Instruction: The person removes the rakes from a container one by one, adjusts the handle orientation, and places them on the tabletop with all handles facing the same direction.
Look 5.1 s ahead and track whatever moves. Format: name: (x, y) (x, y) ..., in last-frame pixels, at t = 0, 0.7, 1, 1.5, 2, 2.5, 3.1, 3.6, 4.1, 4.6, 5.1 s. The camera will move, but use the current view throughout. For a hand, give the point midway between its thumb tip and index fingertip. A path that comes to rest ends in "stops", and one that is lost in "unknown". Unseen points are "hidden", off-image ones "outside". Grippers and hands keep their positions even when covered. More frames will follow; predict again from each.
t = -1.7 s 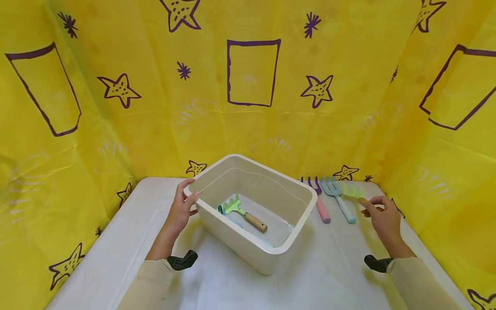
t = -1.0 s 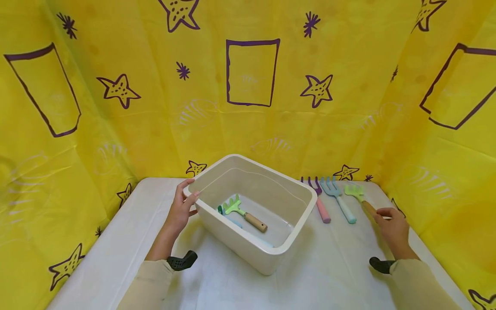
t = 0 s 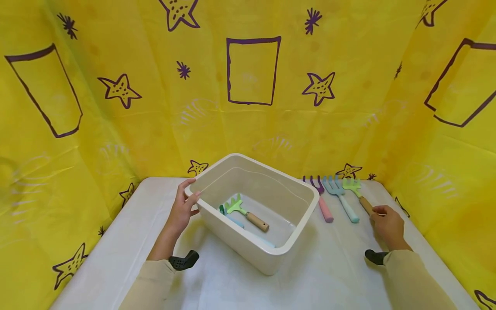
light green rake with wooden handle: (247, 214) (247, 214) (247, 214) (247, 214) (247, 214) (247, 214) (247, 214) (247, 214) (244, 213) (239, 202) (239, 192)
right hand: (373, 214) (370, 181) (355, 160) (320, 139) (281, 137) (250, 154) (230, 180) (236, 206) (237, 225) (232, 206) (235, 187)

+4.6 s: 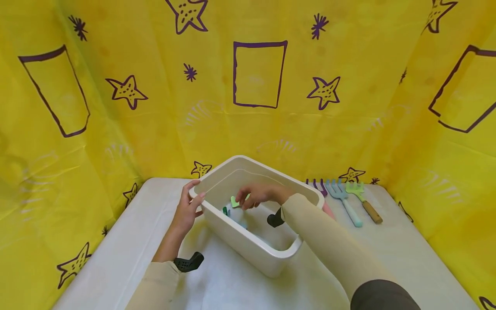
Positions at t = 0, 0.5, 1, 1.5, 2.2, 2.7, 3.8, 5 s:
light green rake with wooden handle: (243, 203) (244, 193) (244, 180) (254, 163) (296, 155) (319, 168) (339, 230) (332, 248)
right hand: (237, 207) (239, 188) (242, 173) (262, 158) (309, 157) (331, 172) (350, 237) (342, 272)

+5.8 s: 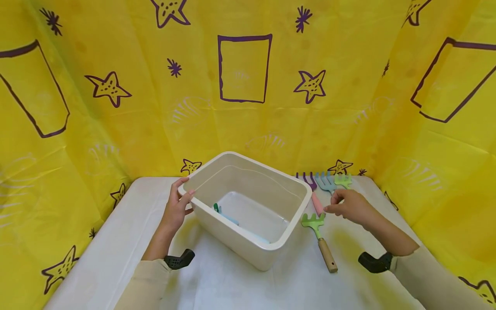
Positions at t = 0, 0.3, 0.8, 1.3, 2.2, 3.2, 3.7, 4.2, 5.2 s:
light blue rake with mint handle: (243, 228) (243, 228) (243, 228) (243, 228) hidden (248, 220) (242, 221) (242, 208) (236, 188)
right hand: (327, 210) (313, 183) (264, 164) (225, 174) (210, 218) (232, 218) (238, 232) (232, 210) (233, 193)

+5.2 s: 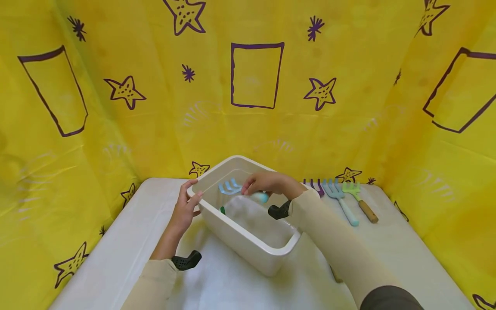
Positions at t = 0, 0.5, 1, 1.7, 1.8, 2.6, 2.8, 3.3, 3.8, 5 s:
light blue rake with mint handle: (245, 191) (265, 168) (304, 162) (361, 196) (367, 201) (396, 224) (398, 224) (399, 222) (399, 222) (389, 207)
right hand: (241, 196) (269, 175) (306, 172) (359, 208) (366, 214) (392, 233) (394, 233) (401, 235) (413, 250) (409, 233)

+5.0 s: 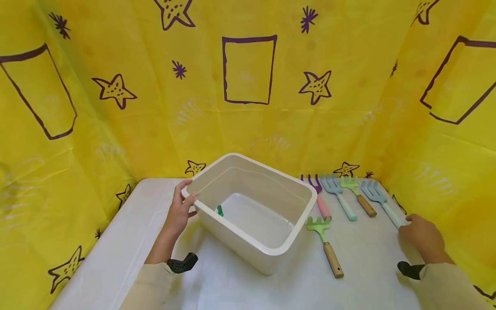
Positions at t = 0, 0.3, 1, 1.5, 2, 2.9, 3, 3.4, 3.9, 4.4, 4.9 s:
dark green rake with pale wooden handle: (220, 211) (220, 211) (220, 211) (220, 211) (220, 211) (220, 211) (220, 211) (220, 211) (235, 216) (234, 212) (234, 202)
right hand: (407, 227) (401, 208) (350, 153) (300, 144) (257, 152) (214, 208) (214, 215) (221, 235) (228, 229) (227, 221) (233, 201)

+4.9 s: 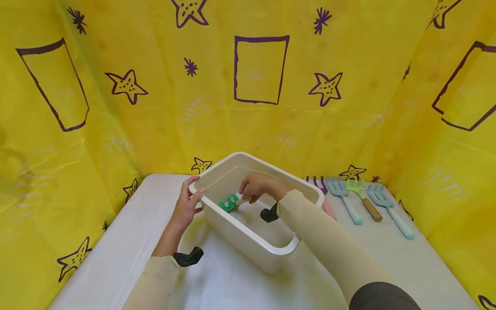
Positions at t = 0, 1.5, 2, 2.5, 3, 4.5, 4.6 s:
dark green rake with pale wooden handle: (241, 201) (287, 152) (319, 159) (342, 183) (357, 207) (398, 243) (398, 244)
right hand: (239, 199) (305, 140) (339, 154) (362, 181) (379, 206) (418, 258) (416, 261)

